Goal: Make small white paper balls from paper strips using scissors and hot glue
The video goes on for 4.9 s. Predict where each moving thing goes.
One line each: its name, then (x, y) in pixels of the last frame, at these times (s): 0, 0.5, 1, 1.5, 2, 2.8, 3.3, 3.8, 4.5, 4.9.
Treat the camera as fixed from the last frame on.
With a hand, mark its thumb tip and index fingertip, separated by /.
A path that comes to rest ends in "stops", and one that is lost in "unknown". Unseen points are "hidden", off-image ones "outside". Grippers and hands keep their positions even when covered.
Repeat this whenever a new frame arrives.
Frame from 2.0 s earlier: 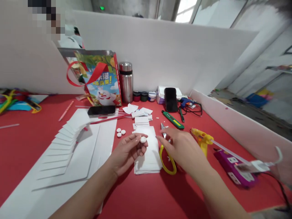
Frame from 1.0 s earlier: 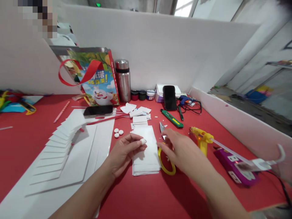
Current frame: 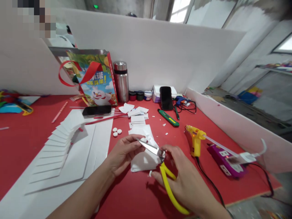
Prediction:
scissors with yellow and red handles: (165, 163) (162, 163) (161, 162) (161, 163) (162, 165) (164, 138) stops
small round white paper ball: (143, 141) (143, 142) (144, 142) (144, 142) (144, 143) (138, 136) stops
left hand: (142, 143)/(142, 138) (144, 145)/(142, 140) (143, 144)/(142, 139) (144, 144)/(142, 140) (145, 145)/(143, 141) (137, 135)/(138, 136) (139, 135)/(138, 132) (139, 135)/(138, 131) (140, 137)/(140, 133) (138, 138)/(138, 131)
right hand: (154, 170)/(161, 150) (152, 168)/(157, 148) (153, 167)/(155, 146) (153, 167)/(155, 148) (157, 165)/(158, 152) (147, 135)/(145, 128) (139, 134)/(137, 132) (138, 135)/(138, 133) (138, 136)/(139, 135) (141, 130)/(141, 132)

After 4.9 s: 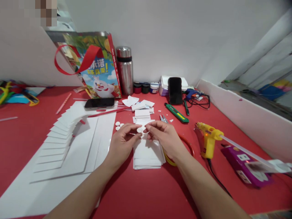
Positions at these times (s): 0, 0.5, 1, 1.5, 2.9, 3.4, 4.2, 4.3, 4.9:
small round white paper ball: (141, 130) (141, 133) (140, 133) (140, 134) (120, 121) stops
left hand: (142, 134)/(142, 127) (143, 135)/(143, 133) (143, 135)/(141, 133) (145, 136)/(145, 135) (119, 118)/(122, 119) (125, 127)/(125, 121) unknown
right hand: (146, 125)/(146, 128) (139, 134)/(142, 138) (142, 130)/(143, 137) (140, 133)/(146, 138) (150, 124)/(148, 128) (150, 124)/(148, 128) (165, 118)/(163, 117) (162, 121)/(159, 119) (153, 125)/(150, 115)

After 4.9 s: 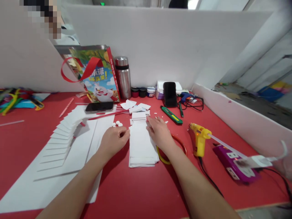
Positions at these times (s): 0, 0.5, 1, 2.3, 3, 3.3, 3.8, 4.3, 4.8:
white rectangular paper sheet: (142, 143) (142, 143) (143, 138) (161, 128) (138, 121) (138, 124) (144, 121) (141, 143) (143, 143)
left hand: (130, 130)/(122, 139) (138, 142)/(132, 141) (133, 136)/(133, 139) (126, 124)/(128, 131) (130, 126)/(133, 125) (130, 126)/(130, 117) (122, 119)/(127, 114) (132, 127)/(134, 124) (129, 128)/(134, 124)
right hand: (149, 126)/(147, 117) (149, 127)/(146, 120) (149, 123)/(146, 119) (167, 114)/(170, 113) (151, 121)/(151, 112) (147, 131)/(148, 110) (153, 120)/(151, 123) (141, 136)/(139, 132) (145, 130)/(143, 124)

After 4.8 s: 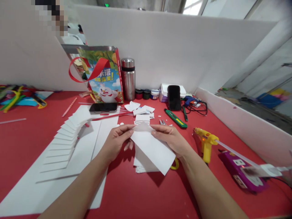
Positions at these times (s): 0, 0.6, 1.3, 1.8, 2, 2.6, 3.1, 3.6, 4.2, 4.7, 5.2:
white rectangular paper sheet: (152, 148) (153, 151) (151, 155) stops
left hand: (135, 131)/(138, 127) (134, 133)/(139, 133) (140, 137)/(140, 137) stops
right hand: (152, 134)/(148, 127) (153, 134)/(150, 134) (155, 129)/(159, 130) (159, 125)/(159, 128) (159, 125)/(159, 127) (160, 128)/(164, 128) (160, 127)/(162, 128) (160, 127)/(162, 127) (160, 126)/(161, 127) (160, 125)/(159, 122) (143, 136)/(142, 131)

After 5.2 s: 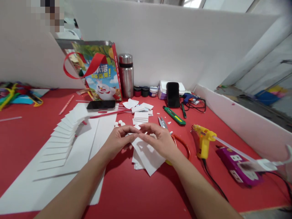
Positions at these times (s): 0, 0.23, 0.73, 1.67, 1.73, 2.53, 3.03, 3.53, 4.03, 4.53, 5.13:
white rectangular paper sheet: (149, 152) (150, 156) (148, 148) (152, 142) (152, 142) (146, 137) (152, 149) (149, 141) (146, 140) (144, 145) (155, 158)
left hand: (139, 135)/(139, 134) (140, 137)/(142, 135) (136, 132)/(138, 126) (134, 134)/(139, 132) (134, 133)/(138, 132) (131, 132)/(132, 130) (138, 138)/(139, 137) (134, 135)/(136, 130) (128, 133)/(135, 128) (128, 128)/(131, 125) (136, 135)/(140, 130)
right hand: (141, 133)/(140, 128) (143, 131)/(143, 135) (142, 138)/(146, 137) (152, 136)/(147, 133) (152, 137)/(147, 133) (162, 124)/(162, 126) (144, 144)/(135, 139) (146, 140)/(140, 131) (148, 140)/(136, 135) (150, 142)/(140, 135) (137, 142)/(137, 146)

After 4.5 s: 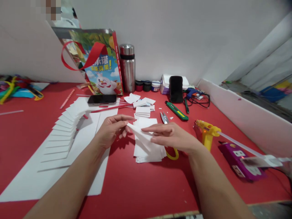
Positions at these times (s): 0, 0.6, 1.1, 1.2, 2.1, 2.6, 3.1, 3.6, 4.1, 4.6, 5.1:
white rectangular paper sheet: (147, 139) (157, 152) (157, 151) (158, 151) (164, 151) (161, 148) (165, 150) (162, 149) (159, 147) (162, 151) (151, 139)
left hand: (130, 122)/(134, 119) (139, 130)/(143, 124) (140, 129)/(143, 126) (140, 128)/(143, 128) (142, 139)/(140, 142) (144, 133)/(145, 145) (144, 138)/(140, 145) (142, 131)/(144, 143) (143, 134)/(141, 143) (145, 136)/(144, 142) (140, 131)/(141, 144)
right hand: (152, 137)/(143, 130) (140, 136)/(139, 140) (141, 135)/(141, 140) (142, 134)/(142, 139) (148, 135)/(149, 141) (150, 138)/(148, 143) (149, 139)/(149, 143) (149, 136)/(151, 143) (147, 137)/(149, 144) (148, 135)/(152, 142) (147, 136)/(149, 142)

